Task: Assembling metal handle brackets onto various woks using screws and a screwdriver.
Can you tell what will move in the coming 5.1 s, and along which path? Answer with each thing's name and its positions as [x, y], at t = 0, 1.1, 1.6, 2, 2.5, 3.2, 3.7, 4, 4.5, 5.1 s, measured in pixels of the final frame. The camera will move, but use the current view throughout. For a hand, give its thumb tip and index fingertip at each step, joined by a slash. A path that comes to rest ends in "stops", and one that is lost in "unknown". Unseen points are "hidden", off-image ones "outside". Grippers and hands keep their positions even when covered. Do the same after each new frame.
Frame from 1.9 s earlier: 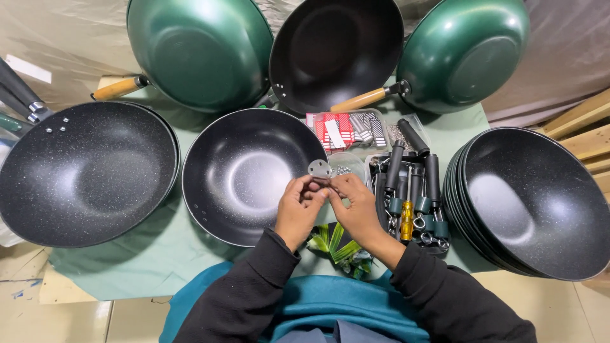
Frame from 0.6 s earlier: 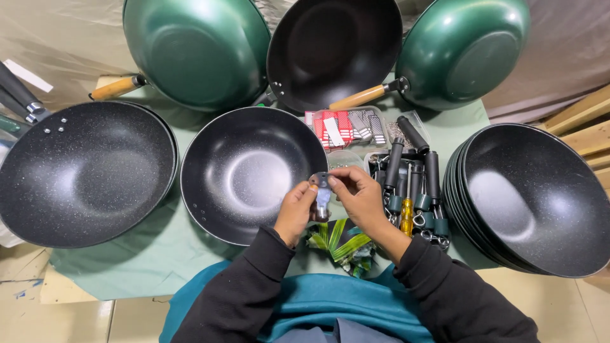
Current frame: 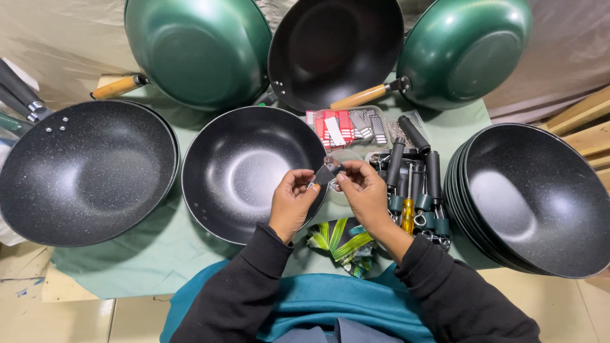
shiny metal handle bracket: [325, 174] [323, 176] [321, 176] [319, 177] [316, 181] [300, 176] [284, 183] [238, 185] [186, 194] [173, 194]
left hand: [319, 187]/[311, 172] [322, 185]/[313, 170] [314, 182]/[306, 168] [300, 168]/[305, 168] [293, 170]/[303, 182] [309, 177]/[303, 176] [301, 184]/[292, 183] [258, 185]/[249, 185] [202, 189]/[195, 192] [192, 184]/[183, 190]
right hand: [339, 174]/[342, 164] [332, 183]/[334, 162] [329, 188]/[335, 164] [329, 182]/[331, 175] [333, 175]/[325, 182] [322, 170]/[314, 175] [302, 172]/[298, 176] [290, 195]/[290, 191] [304, 207]/[307, 207] [301, 219]/[305, 219]

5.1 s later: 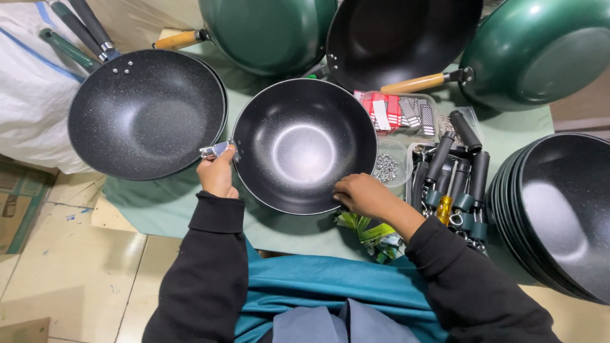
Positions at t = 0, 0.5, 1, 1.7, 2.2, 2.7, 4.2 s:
left hand: [236, 144]/[226, 148] [229, 153]/[221, 156] [228, 152]/[226, 155] [231, 150]/[230, 157] [222, 157]/[224, 163] [225, 154]/[220, 164] [224, 151]/[234, 156]

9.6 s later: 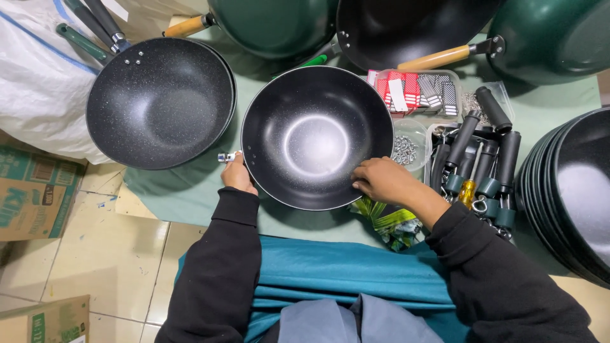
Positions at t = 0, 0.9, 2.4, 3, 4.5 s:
right hand: [355, 185]/[357, 182] [354, 184]/[357, 182] [354, 184]/[356, 181] [355, 184]/[357, 181] [416, 127]/[407, 121]

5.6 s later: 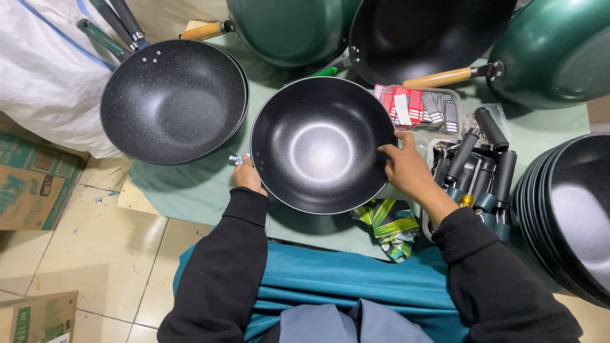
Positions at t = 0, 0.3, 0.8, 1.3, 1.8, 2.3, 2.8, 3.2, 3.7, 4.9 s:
right hand: [390, 164]/[380, 153] [390, 164]/[381, 152] [390, 163]/[380, 153] [389, 163]/[380, 154] [389, 163]/[381, 154] [388, 163]/[381, 153] [388, 163]/[382, 154] [387, 164]/[381, 154] [387, 164]/[380, 154] [377, 194]/[380, 197]

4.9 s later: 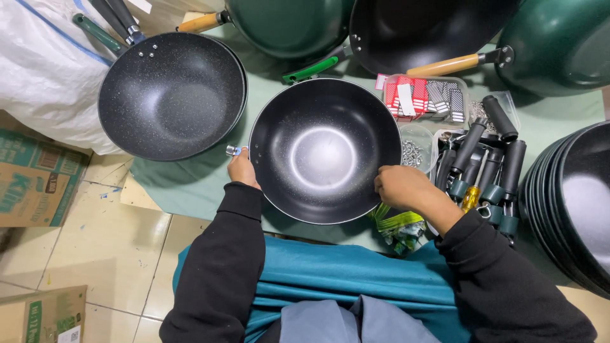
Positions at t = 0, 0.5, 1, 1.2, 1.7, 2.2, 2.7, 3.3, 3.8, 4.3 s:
right hand: [380, 188]/[383, 191] [381, 187]/[384, 191] [382, 186]/[380, 190] [383, 185]/[380, 189] [383, 185]/[381, 188] [383, 185]/[380, 187] [384, 179]/[380, 180] stops

